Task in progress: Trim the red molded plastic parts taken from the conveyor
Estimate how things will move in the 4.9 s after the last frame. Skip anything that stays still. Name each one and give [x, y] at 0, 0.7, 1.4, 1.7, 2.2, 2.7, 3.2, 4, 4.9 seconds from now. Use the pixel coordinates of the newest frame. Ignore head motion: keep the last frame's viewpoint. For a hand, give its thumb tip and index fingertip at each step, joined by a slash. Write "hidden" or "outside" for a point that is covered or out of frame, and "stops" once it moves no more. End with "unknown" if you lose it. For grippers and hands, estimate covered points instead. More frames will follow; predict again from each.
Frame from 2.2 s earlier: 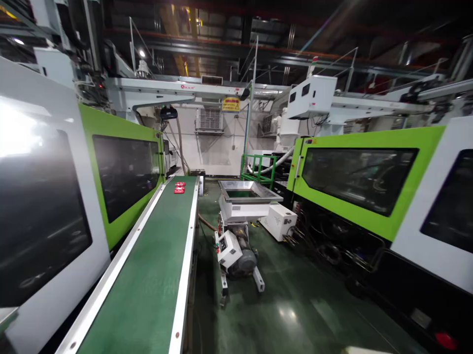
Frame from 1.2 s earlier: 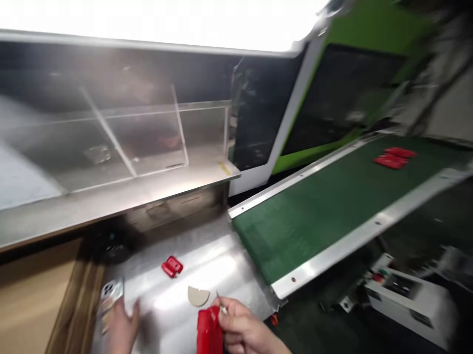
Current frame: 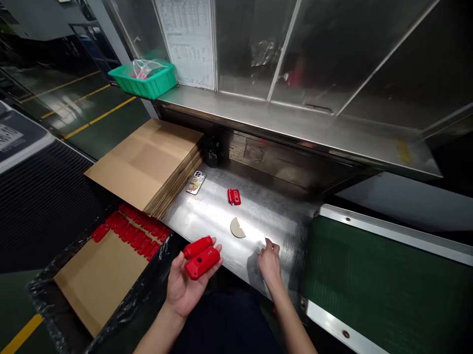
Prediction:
red molded plastic part: [201, 258] [158, 243] [110, 246] [103, 251] [113, 249] [143, 237] [190, 233] [209, 214] [209, 214]
red molded plastic part: [234, 197] [234, 197] [234, 197] [234, 197] [234, 197] [234, 197] [234, 197] [232, 197] [228, 254]
slim utility knife: [267, 244] [265, 254] [265, 254] [265, 254] [265, 254] [265, 254] [265, 254] [265, 254] [262, 247]
beige half-round pad: [236, 229] [227, 224] [135, 247] [127, 250] [140, 246] [207, 224] [250, 238] stops
left hand: [181, 249]/[207, 242] [136, 249]/[144, 225] [93, 256]/[90, 230] [82, 263]/[82, 236] [93, 261]/[94, 235] [123, 242]/[127, 218] [180, 231]/[187, 214] [204, 253]/[201, 253] [238, 269]/[231, 233]
right hand: [256, 243]/[262, 238] [219, 227]/[223, 227] [109, 253]/[114, 255] [97, 260]/[100, 260] [107, 258]/[112, 256] [197, 230]/[200, 229] [206, 226]/[199, 239] [228, 197]/[230, 190] [260, 245]/[264, 241]

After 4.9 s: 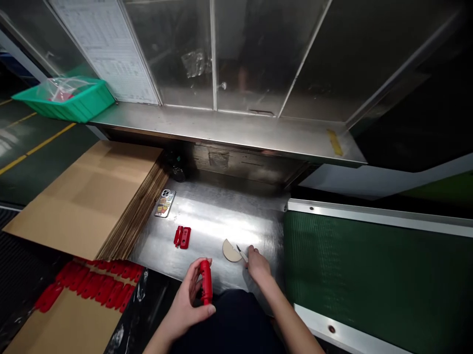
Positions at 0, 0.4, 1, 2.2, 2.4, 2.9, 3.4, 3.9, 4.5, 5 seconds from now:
red molded plastic part: [206, 282] [200, 329] outside outside outside outside outside outside outside outside
slim utility knife: [244, 257] [248, 264] [212, 326] [205, 345] [205, 347] outside [207, 353] [222, 289] [231, 280] outside
left hand: [211, 307]/[203, 260] outside/[198, 286] outside/[197, 315] outside/[189, 332] outside/[188, 333] outside/[191, 339] outside/[192, 326] outside/[193, 316] outside/[195, 322] outside/[192, 338]
right hand: [240, 257]/[244, 251] [242, 267]/[235, 262] [204, 321]/[224, 339] [195, 347]/outside [194, 352]/outside outside outside [209, 287]/[218, 317] [223, 286]/[223, 301] outside

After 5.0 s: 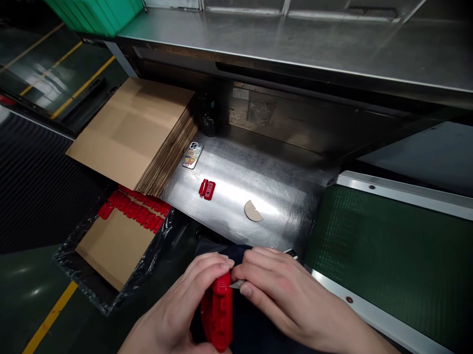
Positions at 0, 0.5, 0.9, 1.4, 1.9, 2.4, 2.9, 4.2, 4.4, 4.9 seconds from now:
red molded plastic part: [218, 311] [220, 316] [221, 314] [222, 312] [221, 309] [218, 306] [218, 306] [218, 293] [217, 278] [199, 274]
slim utility knife: [239, 284] [240, 293] [240, 290] [239, 288] [235, 285] [232, 283] [231, 283] [267, 217] [270, 225] [271, 230]
left hand: outside/[228, 269] outside/[229, 276] outside/[230, 272] outside/[232, 269] outside/[230, 269] outside/[228, 265] outside/[228, 264] [229, 332]/[230, 258] [224, 308]/[220, 256] [186, 294]/[205, 238]
right hand: [239, 287]/[235, 294] [238, 293]/[238, 302] [240, 291]/[237, 302] [239, 286]/[241, 301] [237, 279]/[253, 301] [232, 281]/[241, 297] [231, 278]/[240, 295] [266, 222]/[260, 220] [267, 227]/[269, 222] [247, 211]/[252, 206]

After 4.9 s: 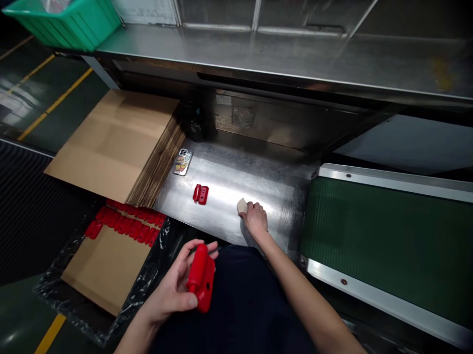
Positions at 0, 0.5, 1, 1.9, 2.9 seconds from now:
red molded plastic part: [201, 278] [124, 242] [76, 239] [73, 244] [207, 298]
beige half-round pad: [242, 206] [88, 252] outside [51, 258] [242, 220]
left hand: [190, 300]/[203, 242] [126, 255]/[114, 223] [85, 250]/[70, 221] [77, 255]/[74, 226] [212, 308]/[212, 290]
right hand: [241, 211]/[246, 206] [163, 245]/[170, 248] [115, 242]/[118, 249] [119, 246]/[122, 248] [275, 256]/[277, 258]

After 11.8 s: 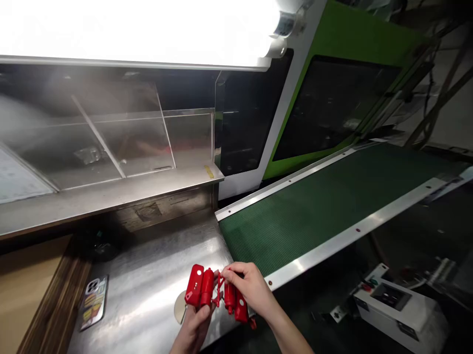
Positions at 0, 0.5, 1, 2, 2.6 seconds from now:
red molded plastic part: [200, 286] outside outside [88, 311] [107, 308]
red molded plastic part: [236, 300] outside outside [170, 275] [154, 266]
thin red plastic sprue: [219, 287] outside outside [111, 300] [131, 296]
left hand: [203, 303]/[204, 274] outside outside/[143, 344] [85, 320]/[100, 298] [113, 319]/[122, 291]
right hand: [221, 269]/[219, 282] outside/[219, 331] outside/[179, 340] [172, 288]/[175, 263] [120, 296]/[126, 312]

